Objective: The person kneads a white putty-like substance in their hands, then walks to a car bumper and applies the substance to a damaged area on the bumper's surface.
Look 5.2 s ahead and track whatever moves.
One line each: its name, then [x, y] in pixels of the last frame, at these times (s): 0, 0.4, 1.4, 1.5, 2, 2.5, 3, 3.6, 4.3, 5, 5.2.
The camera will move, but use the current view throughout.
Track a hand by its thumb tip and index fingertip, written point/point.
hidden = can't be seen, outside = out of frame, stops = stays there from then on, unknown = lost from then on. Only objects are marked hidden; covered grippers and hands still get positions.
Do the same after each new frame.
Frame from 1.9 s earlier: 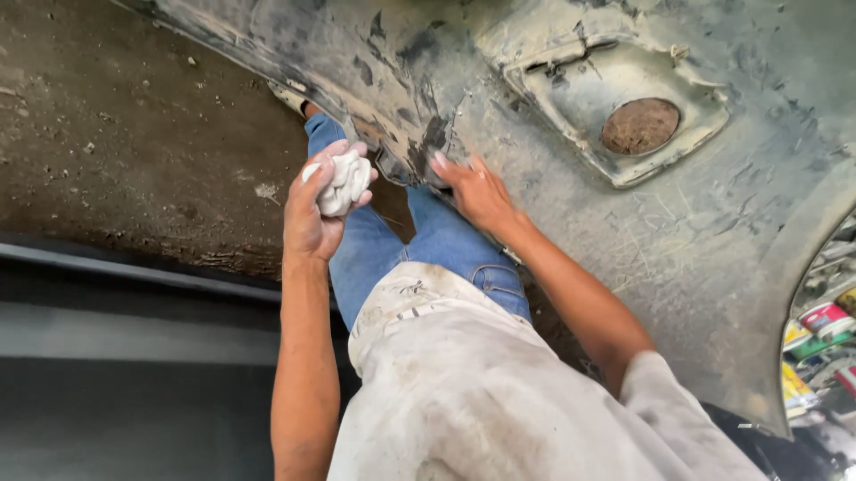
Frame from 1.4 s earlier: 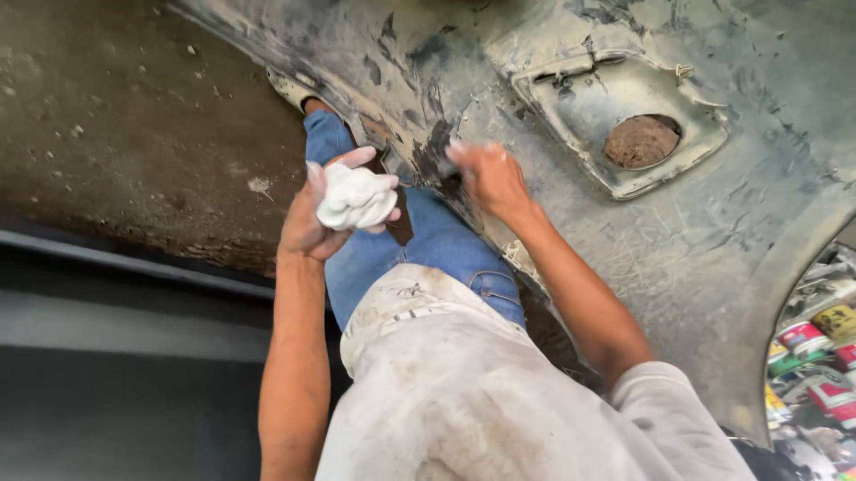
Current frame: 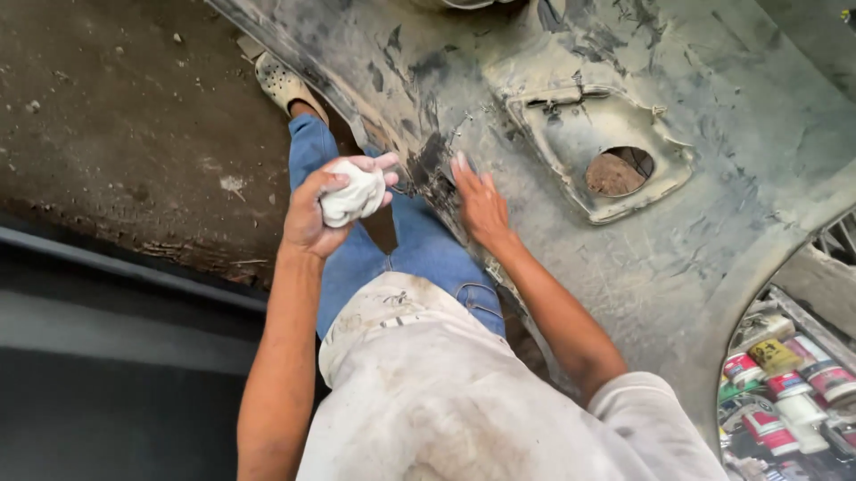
small grey sandpaper piece: [452, 168] [474, 130] [461, 154] [451, 186] [452, 172] [459, 141] [441, 139] [482, 137] [461, 104] [476, 88] [475, 103]
left hand: [340, 174]/[371, 162] [350, 185]/[375, 170] [341, 186]/[352, 170] [334, 187]/[346, 170] [345, 183]/[353, 168] [344, 191]/[349, 174] [366, 191]/[371, 169] [363, 187]/[368, 169] [361, 192]/[363, 173] [351, 161]/[382, 155] [345, 161]/[375, 162]
right hand: [475, 195]/[455, 163] [483, 145]/[470, 114] [475, 175]/[455, 145] [478, 196]/[451, 182] [479, 181]/[451, 153] [467, 153]/[466, 137] [465, 160]/[444, 133] [494, 163]/[487, 120] [458, 131]/[451, 105] [468, 117]/[469, 86] [473, 132]/[477, 108]

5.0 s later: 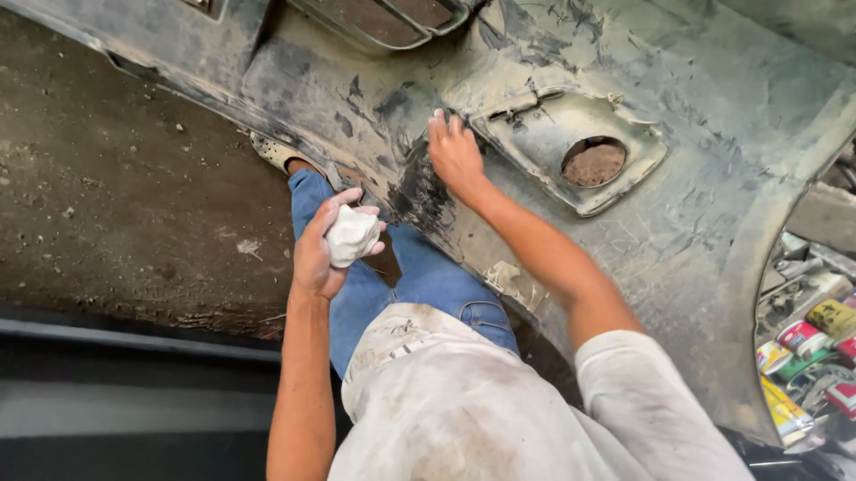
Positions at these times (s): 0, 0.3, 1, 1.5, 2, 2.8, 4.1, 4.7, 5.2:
white putty-like lump: [352, 235] [345, 240] [337, 243] [330, 233] [336, 235] [355, 227] [397, 195] [378, 129] [356, 124]
small grey sandpaper piece: [443, 119] [447, 132] [446, 138] [464, 155] [445, 127] [422, 182] [544, 115] [563, 121] hidden
left hand: [330, 206]/[359, 195] [326, 207]/[354, 203] [319, 219]/[344, 214] [312, 213]/[340, 205] [327, 217]/[344, 209] [349, 202]/[363, 194] [402, 174]/[411, 171] [391, 109]/[401, 117] [369, 101]/[381, 107]
right hand: [441, 146]/[436, 118] [450, 158]/[450, 137] [460, 163]/[450, 135] [469, 177]/[458, 153] [448, 155]/[440, 134] [438, 186]/[422, 172] [533, 126]/[549, 109] [533, 141]/[584, 108] [514, 110]/[525, 88]

